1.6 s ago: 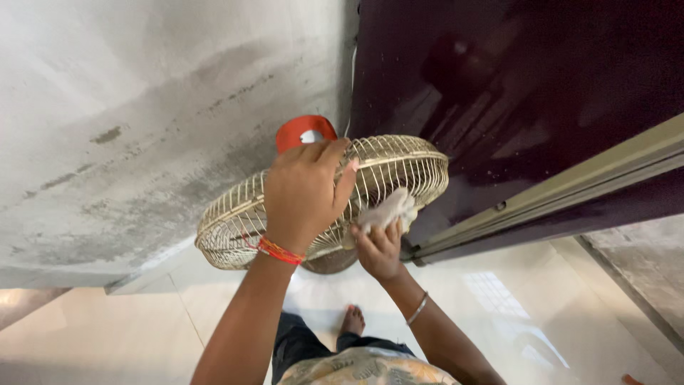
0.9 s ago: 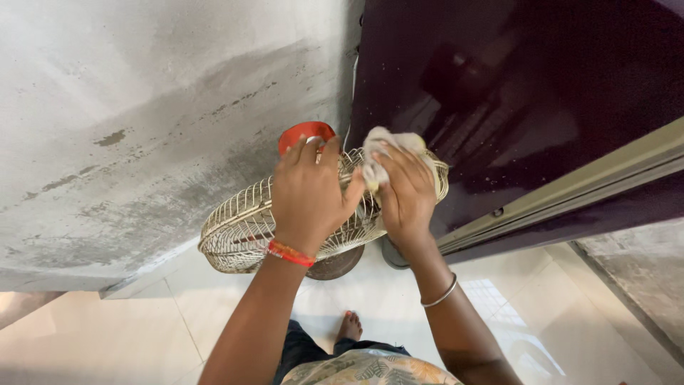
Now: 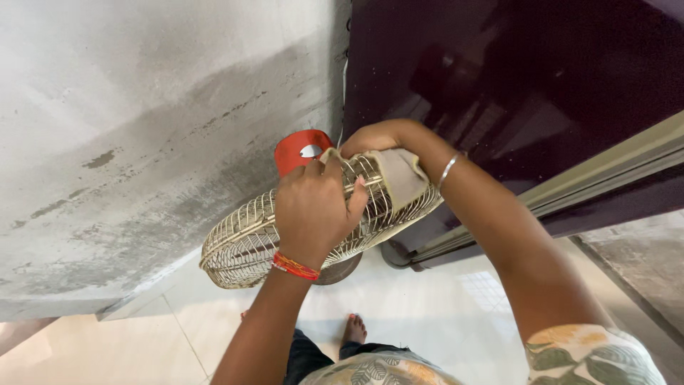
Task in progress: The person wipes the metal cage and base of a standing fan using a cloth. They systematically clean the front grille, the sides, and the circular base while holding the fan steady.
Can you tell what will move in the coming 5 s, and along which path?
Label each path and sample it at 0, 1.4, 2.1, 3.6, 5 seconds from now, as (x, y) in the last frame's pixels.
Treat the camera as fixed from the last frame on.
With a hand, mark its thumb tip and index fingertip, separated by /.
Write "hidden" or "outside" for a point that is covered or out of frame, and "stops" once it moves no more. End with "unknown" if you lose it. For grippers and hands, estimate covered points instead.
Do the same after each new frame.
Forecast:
grey cloth with yellow edging: (395, 174) (418, 177) (410, 182) (382, 211) (376, 217)
left hand: (359, 178)/(334, 155) (358, 178)/(333, 176) (365, 186)/(338, 182) (355, 187)/(335, 182) (355, 190)/(334, 179)
right hand: (344, 157)/(347, 171) (423, 148)/(413, 158) (381, 214)/(400, 185) (359, 235)/(367, 205) (361, 223)/(363, 210)

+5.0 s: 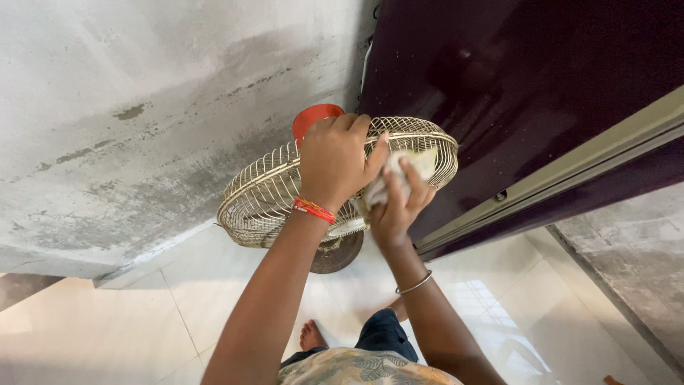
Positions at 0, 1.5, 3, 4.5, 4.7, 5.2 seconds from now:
grey cloth with yellow edging: (397, 174) (363, 209) (375, 217) (389, 180) (360, 223) (360, 174)
left hand: (384, 136)/(363, 129) (382, 136)/(364, 123) (384, 136)/(364, 125) (386, 144)/(364, 132) (383, 145)/(362, 134) (344, 124)/(344, 115)
right hand: (381, 182)/(386, 165) (345, 217)/(350, 215) (366, 224)/(362, 216) (379, 188)/(389, 182) (359, 218)/(367, 217) (348, 191)/(343, 170)

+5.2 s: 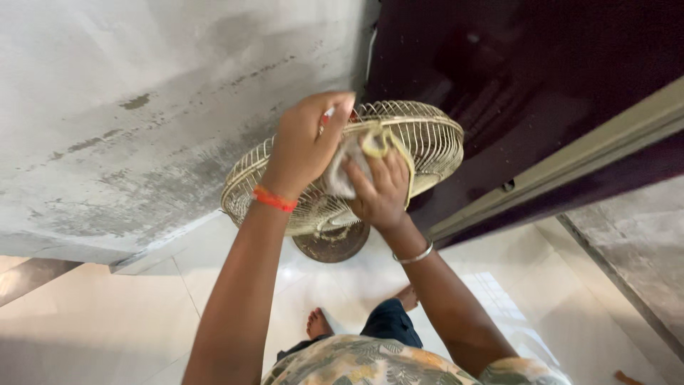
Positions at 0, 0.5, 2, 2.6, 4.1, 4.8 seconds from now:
grey cloth with yellow edging: (366, 158) (363, 167) (361, 192) (368, 210) (372, 158) (362, 164)
left hand: (348, 104)/(349, 96) (311, 133)/(304, 117) (319, 151)/(306, 116) (321, 146)/(308, 120) (328, 144)/(311, 113) (334, 145)/(315, 113)
right hand: (353, 175)/(348, 154) (339, 195)/(340, 170) (338, 211)/(328, 196) (349, 224)/(343, 213) (337, 188)/(340, 169) (334, 187)/(336, 170)

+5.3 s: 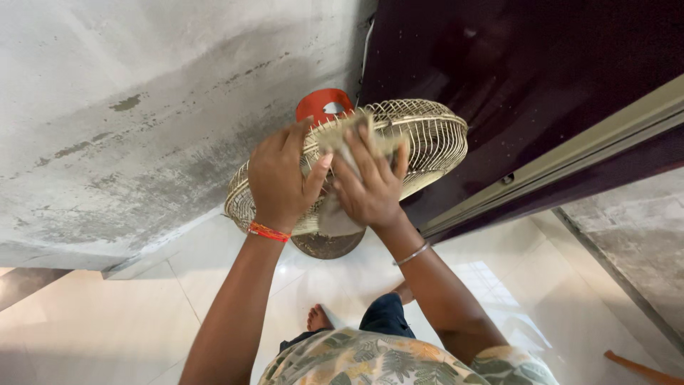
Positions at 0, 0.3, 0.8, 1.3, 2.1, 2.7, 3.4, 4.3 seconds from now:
grey cloth with yellow edging: (355, 160) (369, 189) (385, 166) (388, 186) (388, 157) (385, 147) (387, 147) (390, 166)
left hand: (331, 153)/(308, 119) (329, 153)/(307, 122) (318, 130)/(307, 126) (391, 139)/(359, 104) (391, 146)/(356, 102) (384, 142)/(353, 101) (371, 131)/(356, 102) (376, 132)/(359, 105)
right hand: (339, 184)/(338, 159) (334, 209)/(339, 188) (391, 144)/(400, 153) (365, 197)/(380, 171) (402, 152)/(407, 120) (404, 123)/(403, 96) (401, 127)/(397, 103) (405, 151)/(405, 131)

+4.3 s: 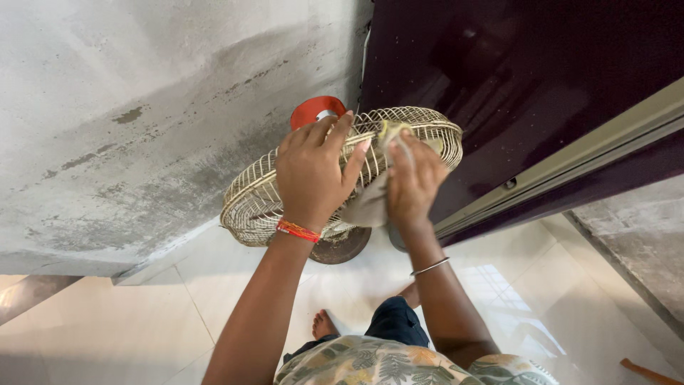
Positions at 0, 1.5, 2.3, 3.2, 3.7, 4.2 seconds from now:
grey cloth with yellow edging: (385, 174) (410, 176) (395, 196) (406, 176) (422, 163) (397, 202)
left hand: (365, 142)/(348, 115) (379, 153)/(350, 117) stops
right hand: (399, 159)/(398, 137) (409, 170)/(429, 153) (393, 196)/(405, 184) (413, 166)/(428, 151) (421, 174)/(433, 156) (394, 195)/(399, 194)

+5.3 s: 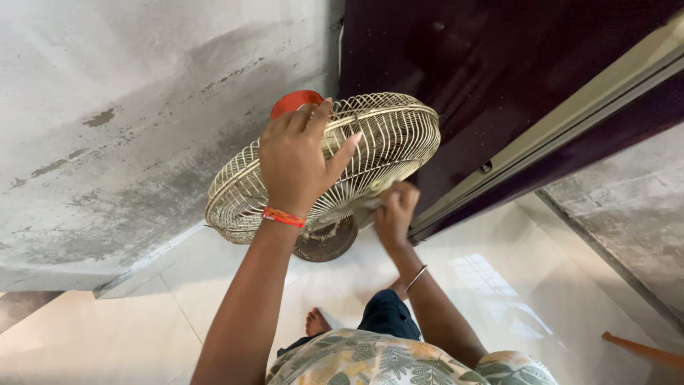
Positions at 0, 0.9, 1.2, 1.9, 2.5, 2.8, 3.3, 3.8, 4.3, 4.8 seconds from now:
grey cloth with yellow edging: (372, 199) (425, 133) (417, 163) (428, 151) (348, 187) (343, 186) (313, 199) (295, 196) (286, 219) (291, 235)
left hand: (358, 134)/(326, 101) (355, 136)/(325, 104) (358, 142)/(324, 105) (355, 140)/(324, 106) (345, 140)/(315, 107) (331, 142)/(322, 116) (310, 145)/(326, 121) (243, 173)/(278, 138) (264, 180)/(285, 139) (274, 180)/(284, 138)
right hand: (384, 198)/(381, 200) (441, 127)/(435, 101) (428, 163)/(430, 140) (443, 146)/(441, 123) (329, 205)/(324, 198) (319, 207)/(313, 196) (291, 225)/(275, 223) (261, 231)/(247, 220) (267, 251)/(242, 249) (300, 247)/(284, 251)

